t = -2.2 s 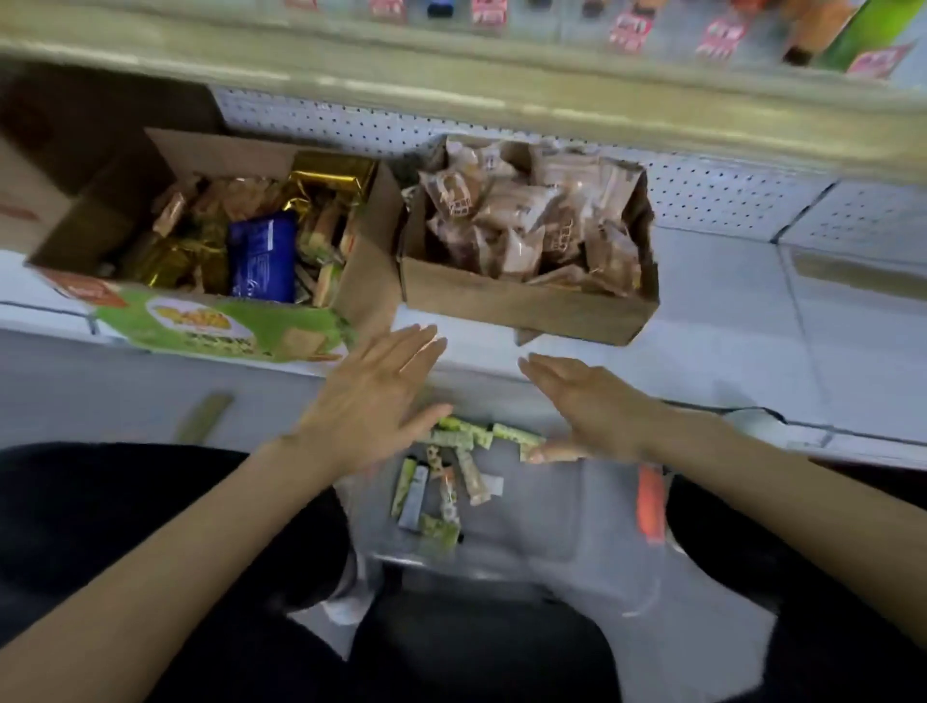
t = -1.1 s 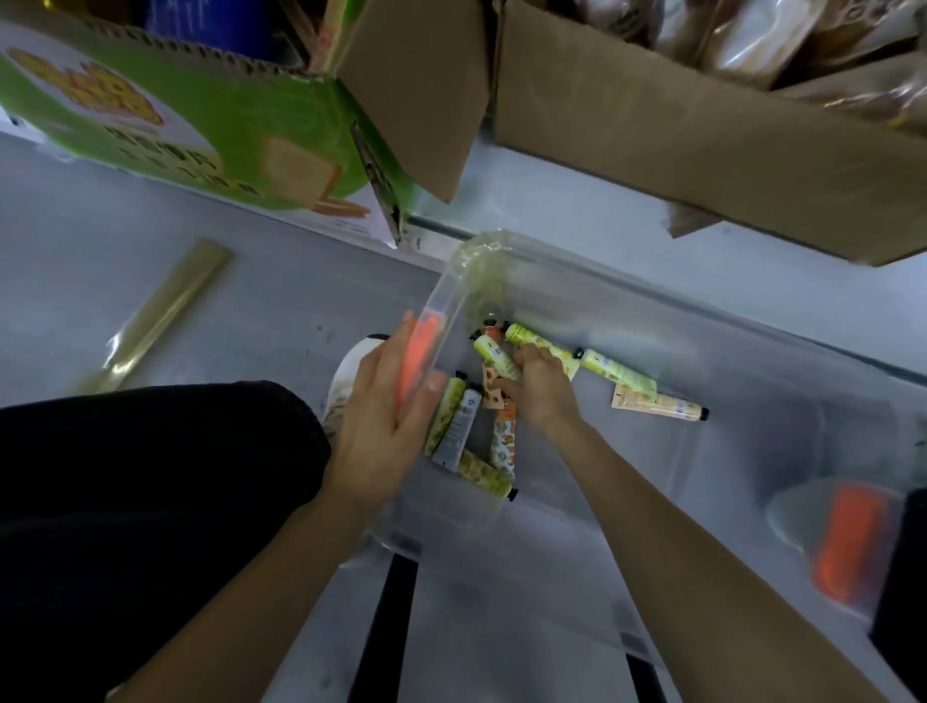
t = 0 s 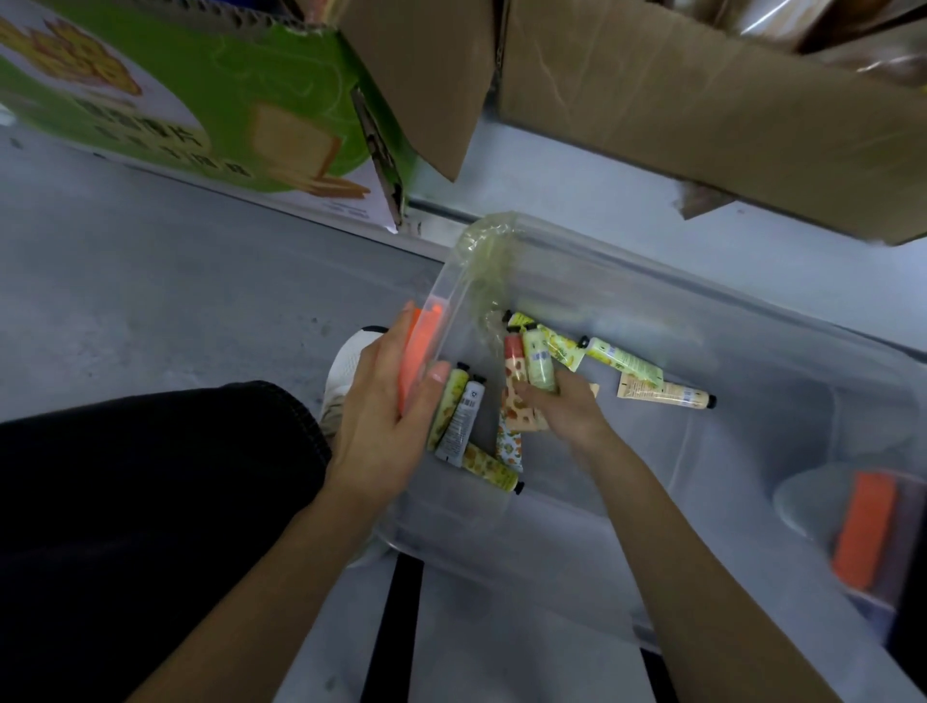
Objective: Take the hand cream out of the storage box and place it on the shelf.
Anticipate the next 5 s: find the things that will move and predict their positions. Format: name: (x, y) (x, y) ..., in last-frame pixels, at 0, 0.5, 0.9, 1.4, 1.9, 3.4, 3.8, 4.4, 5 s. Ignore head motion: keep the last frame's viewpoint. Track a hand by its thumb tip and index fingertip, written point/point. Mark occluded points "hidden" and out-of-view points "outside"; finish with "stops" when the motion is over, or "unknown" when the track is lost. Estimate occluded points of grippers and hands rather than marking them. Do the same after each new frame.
green leaf-print hand cream tube: (539, 361) (526, 407) (515, 404) (514, 400) (549, 393) hidden hidden hidden hidden
strawberry-print hand cream tube: (517, 381) (495, 422) (490, 415) (490, 417) (525, 416) hidden hidden hidden hidden
blue orange-print hand cream tube: (510, 442) (506, 406) hidden hidden hidden hidden hidden hidden hidden
right hand: (517, 386)/(518, 379) (481, 439)/(503, 422) (481, 439)/(486, 423) (467, 427)/(471, 411) (500, 416)/(501, 397) unknown

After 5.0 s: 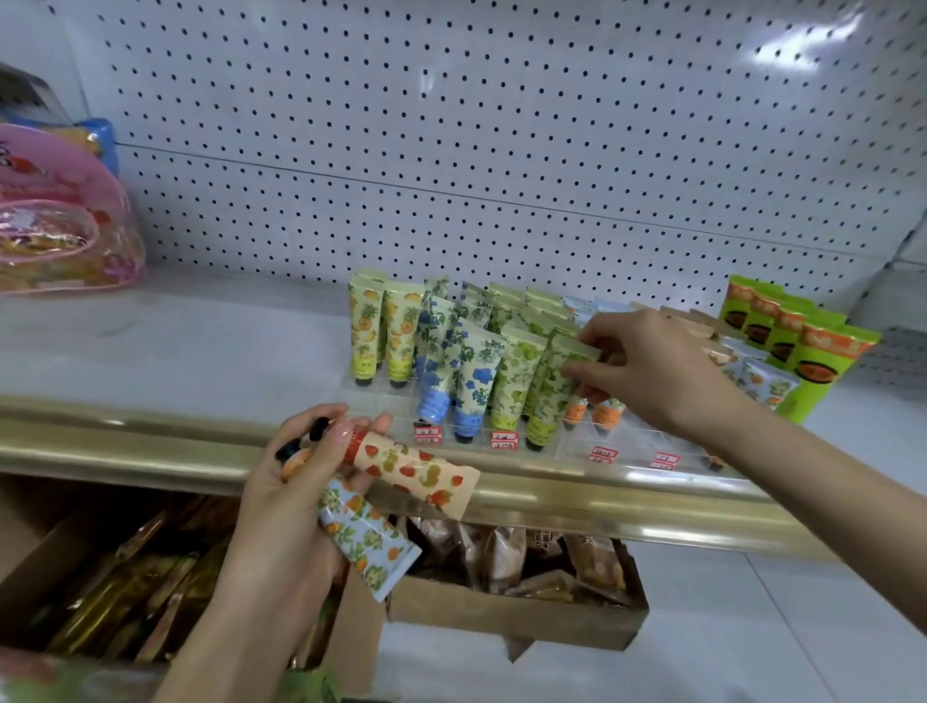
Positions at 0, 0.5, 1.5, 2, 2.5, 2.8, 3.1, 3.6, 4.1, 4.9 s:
strawberry-print hand cream tube: (407, 467) (398, 471) (444, 428) (705, 374) (672, 371) (659, 380) (659, 380) (651, 394) stops
blue orange-print hand cream tube: (356, 529) (338, 538) (389, 532) (471, 548) (528, 554) (531, 551) (537, 553) (558, 532) (633, 468) (588, 396)
left hand: (349, 427)/(352, 404) (328, 425)/(332, 400) (372, 417)/(389, 393) (479, 433)/(503, 417) (546, 441)/(567, 429) (551, 441)/(570, 429) (557, 442)/(576, 429) (548, 422)/(572, 415) (594, 445)/(604, 452) (597, 501)/(569, 410)
right hand: (560, 363)/(572, 364) (555, 367)/(564, 340) (474, 432)/(469, 432) (725, 352)/(738, 344) (679, 339)/(691, 329) (666, 349)/(676, 334) (669, 343)/(672, 319) (600, 556)/(601, 544) (696, 472)/(673, 476) (600, 363)/(605, 361)

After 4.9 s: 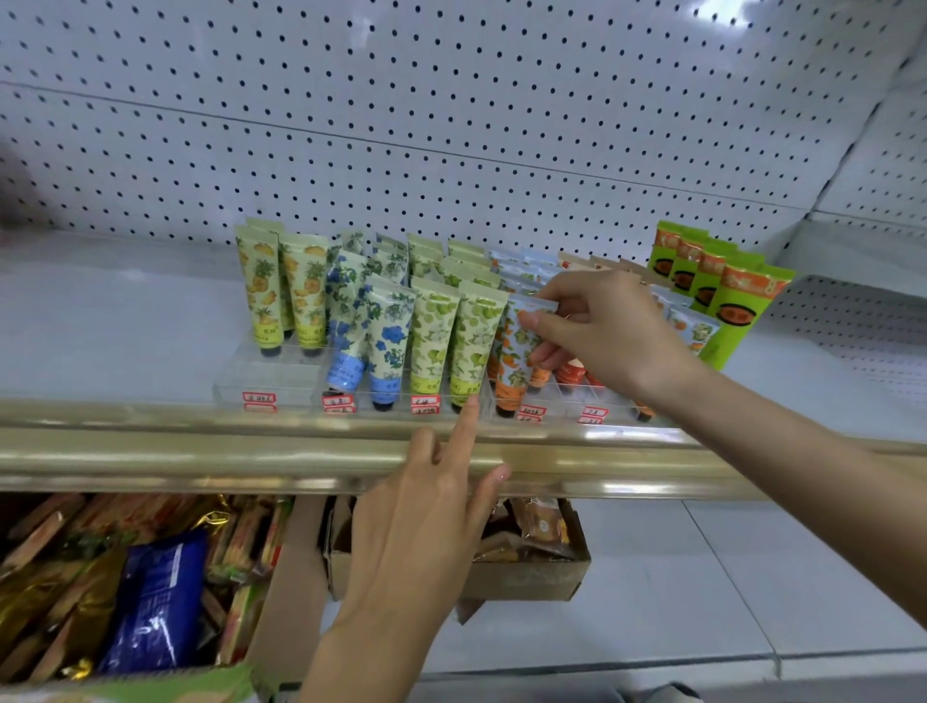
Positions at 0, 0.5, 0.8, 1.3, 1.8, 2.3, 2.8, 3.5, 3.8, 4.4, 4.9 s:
left hand: (514, 461)/(487, 366) (475, 456)/(460, 414) (281, 390)/(261, 350) (240, 346)/(232, 315) (211, 360)/(187, 298) outside outside outside outside outside outside
right hand: (521, 315)/(527, 313) (537, 318)/(545, 294) (525, 229)/(528, 210) (367, 195)/(395, 236) (324, 361)/(323, 260) outside/(449, 688) outside outside outside outside outside

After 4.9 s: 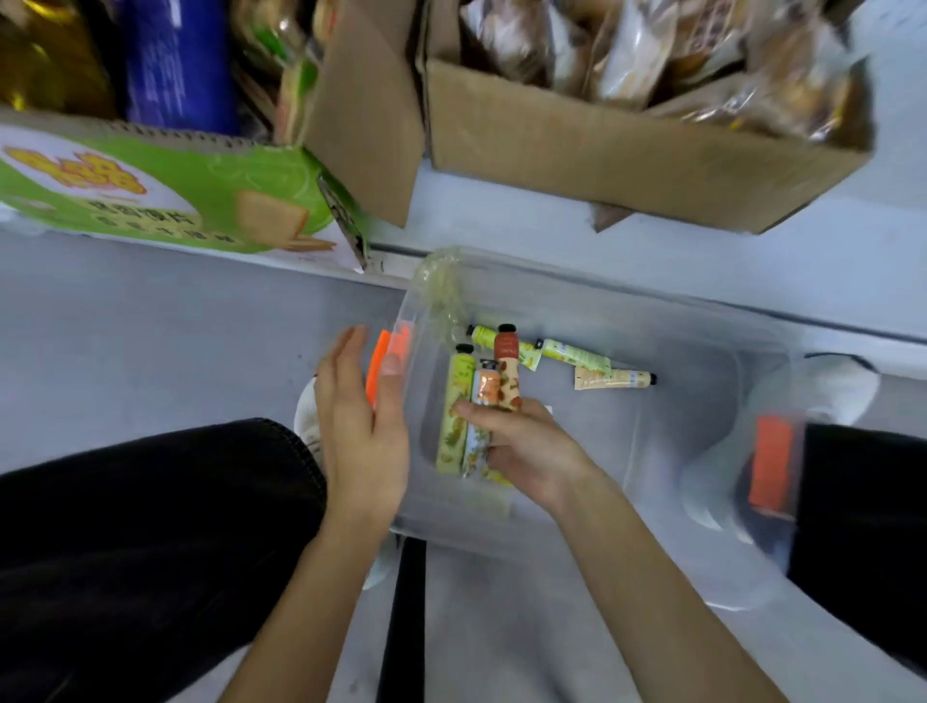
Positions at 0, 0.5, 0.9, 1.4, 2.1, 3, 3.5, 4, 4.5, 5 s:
left hand: (389, 353)/(372, 326) (544, 5)/(635, 189) unknown
right hand: (453, 413)/(455, 404) outside unknown

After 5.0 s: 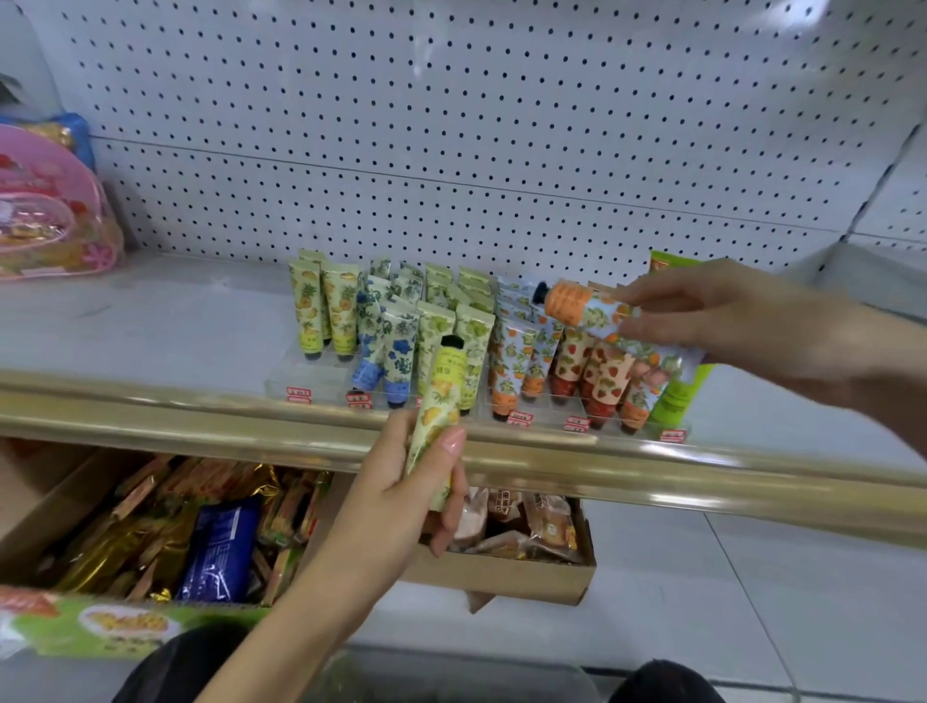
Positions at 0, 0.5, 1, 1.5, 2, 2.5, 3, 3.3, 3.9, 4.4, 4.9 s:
blue orange-print hand cream tube: (616, 325) (586, 347) (553, 357) (548, 368) (547, 368) (541, 375) stops
yellow-green pineapple-print hand cream tube: (437, 413) (442, 436) (421, 447) (403, 445) (400, 445) (365, 443) (276, 392) (320, 299) (331, 324) stops
left hand: (455, 426)/(462, 427) (449, 453)/(455, 437) (420, 443)/(425, 434) (399, 438)/(412, 430) (397, 427)/(416, 414) (364, 426)/(386, 411) (270, 379)/(266, 373) (285, 409)/(260, 338) (286, 420)/(257, 348) (285, 420)/(260, 346) (276, 406)/(254, 310)
right hand: (611, 326)/(594, 321) (585, 336)/(613, 326) (549, 342)/(575, 322) (539, 355)/(576, 340) (540, 352)/(559, 323) (346, 340)/(365, 340) (251, 354)/(279, 337) (309, 272)/(329, 260) (318, 295)/(337, 284) (315, 299)/(338, 291) (308, 320)/(280, 242)

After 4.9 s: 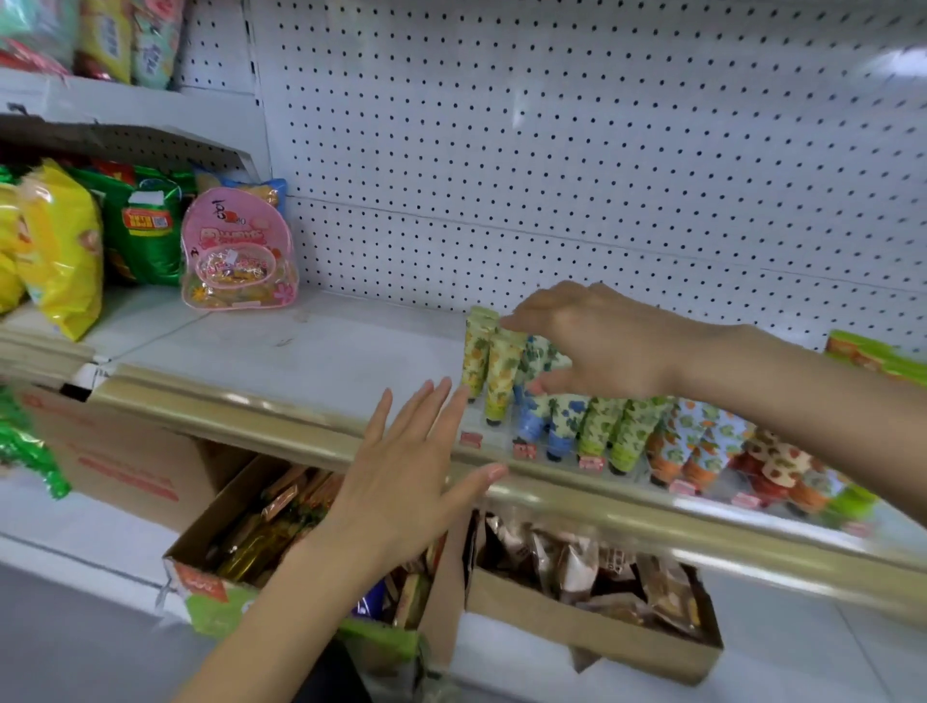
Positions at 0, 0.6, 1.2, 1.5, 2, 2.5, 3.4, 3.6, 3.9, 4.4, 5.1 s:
left hand: (502, 460)/(469, 368) (524, 699)/(490, 641) outside outside outside outside outside outside outside outside outside
right hand: (522, 383)/(493, 310) outside/(576, 637) outside outside outside outside outside outside outside outside outside

